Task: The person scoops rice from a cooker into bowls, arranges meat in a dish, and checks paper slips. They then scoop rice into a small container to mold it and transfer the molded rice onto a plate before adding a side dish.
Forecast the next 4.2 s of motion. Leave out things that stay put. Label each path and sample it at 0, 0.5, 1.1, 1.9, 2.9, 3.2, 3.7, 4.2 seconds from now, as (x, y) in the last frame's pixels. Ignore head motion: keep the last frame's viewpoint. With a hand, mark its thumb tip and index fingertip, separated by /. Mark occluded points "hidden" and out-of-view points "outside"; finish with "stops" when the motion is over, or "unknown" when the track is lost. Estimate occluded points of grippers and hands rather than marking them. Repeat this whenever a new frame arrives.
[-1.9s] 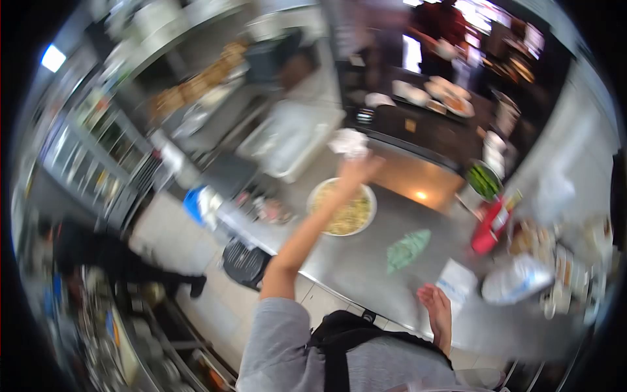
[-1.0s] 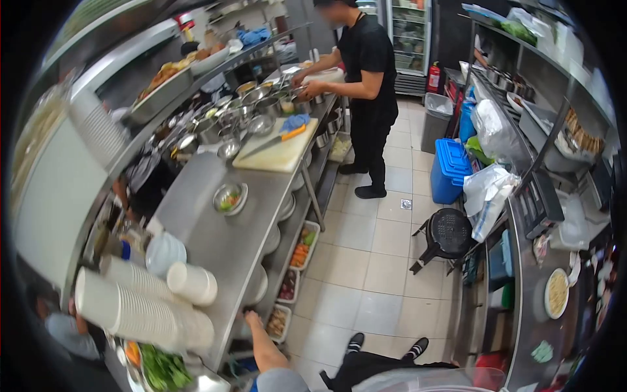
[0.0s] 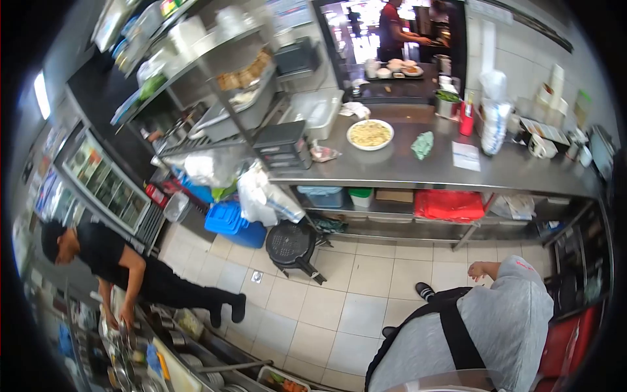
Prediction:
large white plate: hidden hidden (536, 251) (593, 185) (597, 176) (596, 178) (598, 168) (597, 170)
left hand: (299, 342)/(297, 339) (404, 286)/(402, 283) (520, 255)/(517, 256) (586, 182)/(584, 183) (593, 176)/(591, 176) (592, 177)/(590, 178) (594, 169)/(592, 170) (576, 138)/(575, 137)
right hand: (468, 276)/(467, 277) (490, 298)/(486, 300) (563, 275)/(554, 280) unknown

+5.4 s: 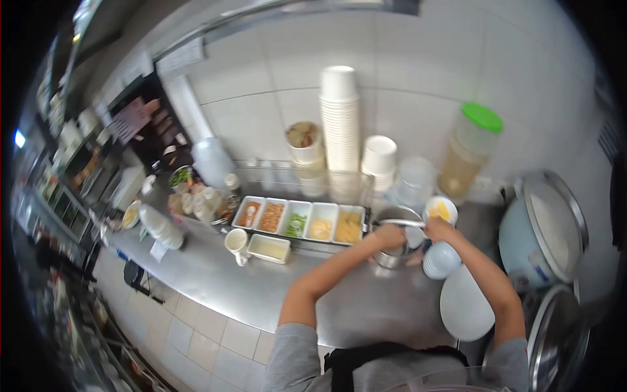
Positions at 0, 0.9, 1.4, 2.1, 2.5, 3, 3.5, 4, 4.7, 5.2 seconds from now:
white plastic rice paddle: (409, 224) (410, 222) (418, 219) (417, 221) (413, 221) (411, 221) (412, 221) (412, 221) (414, 221) (422, 217)
right hand: (424, 231)/(427, 234) (428, 227)/(429, 228) (431, 223)/(436, 221) (428, 230)/(429, 222) (422, 240)/(426, 232) (421, 240)/(424, 231) (422, 241)/(425, 233) (422, 241)/(424, 232) (436, 233)/(435, 228) (438, 230)/(438, 227)

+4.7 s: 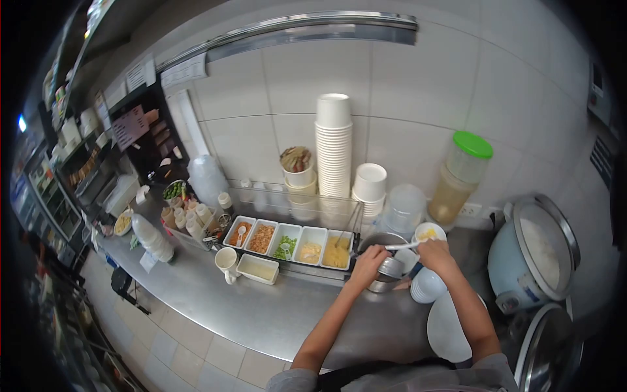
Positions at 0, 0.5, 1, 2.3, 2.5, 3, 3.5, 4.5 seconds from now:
white plastic rice paddle: (402, 247) (413, 244) (503, 185) (540, 224) (533, 222) (531, 226) (539, 240) (542, 244)
small metal mold cup: (391, 268) (390, 267) (389, 254) (400, 249) (399, 249) (397, 252) (392, 252) (390, 228)
left hand: (378, 265)/(387, 254) (374, 265)/(387, 254) (380, 256)/(381, 244) (397, 251)/(394, 241) (397, 252)/(395, 242) (395, 253)/(393, 244) (383, 256)/(382, 247) (383, 228)/(379, 219)
right hand: (424, 258)/(422, 254) (425, 255)/(425, 252) (514, 209)/(513, 202) (545, 227)/(546, 228) (540, 233)/(539, 233) (535, 233)/(534, 234) (544, 250)/(544, 252) (551, 258)/(549, 256)

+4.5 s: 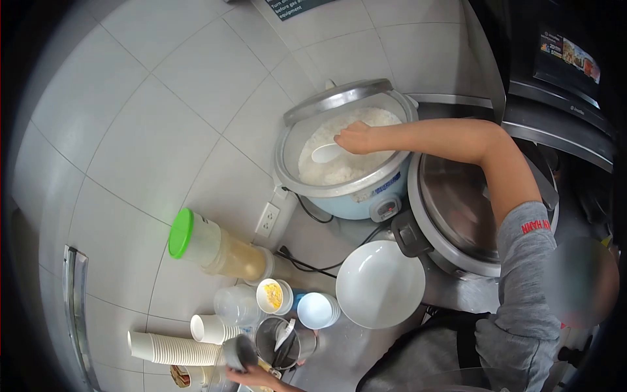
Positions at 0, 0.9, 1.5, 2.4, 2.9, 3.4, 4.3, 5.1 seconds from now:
white plastic rice paddle: (327, 153) (337, 174) (293, 143) (354, 167) (343, 159) (291, 147) (315, 142) (303, 146)
small metal mold cup: (239, 353) (265, 214) (284, 174) (275, 180) (267, 190) (291, 163) (255, 198) (270, 186)
left hand: (237, 360)/(227, 362) (261, 224)/(269, 211) (264, 177)/(276, 165) (244, 193)/(261, 173) (242, 203)/(254, 183) (261, 166)/(276, 152) (228, 207)/(241, 193) (241, 190)/(258, 175)
right hand: (352, 143)/(348, 142) (344, 169)/(351, 168) (312, 135)/(319, 138) (363, 158)/(366, 157) (355, 150)/(364, 151) (332, 147)/(312, 142) (329, 135)/(327, 135) (321, 142)/(324, 147)

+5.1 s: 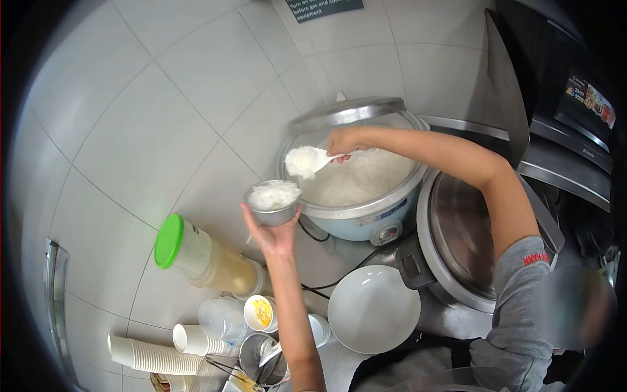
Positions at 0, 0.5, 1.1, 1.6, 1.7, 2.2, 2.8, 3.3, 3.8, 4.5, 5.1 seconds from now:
white plastic rice paddle: (310, 161) (294, 162) (355, 191) (333, 157) (313, 150) (291, 171) (374, 183) (359, 161) (306, 142) (303, 163) (307, 182)
small metal mold cup: (272, 203) (280, 187) (275, 198) (290, 197) (296, 193) (289, 191) (282, 196) (291, 198) (291, 185) (296, 184) (307, 192)
left hand: (241, 205)/(260, 189) (255, 193)/(264, 177) (247, 204)/(260, 187) (260, 200)/(277, 183) (267, 194)/(283, 179) (259, 196)/(276, 177) (251, 202)/(267, 184) (263, 198)/(278, 183) (269, 192)/(267, 182) (266, 185)/(282, 170) (290, 186)/(277, 183)
right hand: (330, 159)/(332, 164) (323, 176)/(309, 165) (365, 178)/(367, 177) (356, 154)/(358, 158) (342, 158)/(337, 157) (327, 171)/(307, 164) (383, 174)/(384, 173) (375, 154)/(379, 156) (339, 171)/(320, 152) (337, 159)/(315, 147) (333, 188)/(320, 187)

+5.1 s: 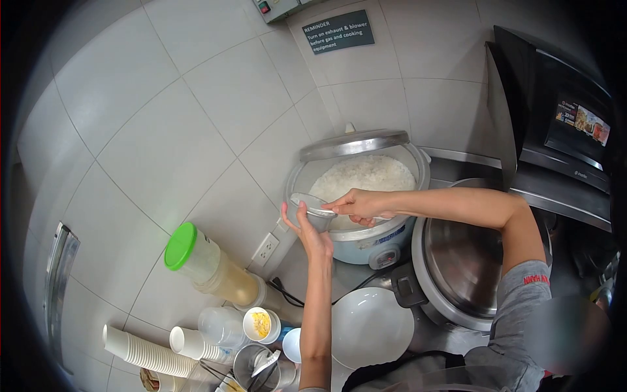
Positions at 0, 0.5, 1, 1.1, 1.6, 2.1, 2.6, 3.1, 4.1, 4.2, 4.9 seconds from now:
white plastic rice paddle: (313, 204) (302, 282) (315, 366) (317, 369) (320, 381) (326, 374) (328, 369) (333, 369) (339, 364) (339, 364) (346, 351)
small metal mold cup: (312, 214) (306, 291) (318, 361) (321, 365) (325, 381) (325, 380) (322, 371) (334, 367) (338, 371) (338, 368) (334, 360)
left hand: (298, 207)/(286, 203) (266, 295)/(292, 268) (285, 364)/(309, 344) (287, 367)/(313, 348) (295, 382)/(320, 367) (304, 391)/(304, 370) (307, 385)/(298, 365) (312, 372)/(317, 355) (310, 373)/(332, 357) (316, 370)/(332, 355) (342, 366)/(309, 352)
right hand: (336, 211)/(324, 209) (335, 281)/(318, 276) (341, 370)/(322, 366) (343, 371)/(324, 367) (345, 386)/(330, 380) (350, 379)/(336, 373) (355, 376)/(340, 368) (354, 375)/(341, 370) (362, 366)/(346, 362) (362, 369)/(349, 362) (360, 364)/(349, 357)

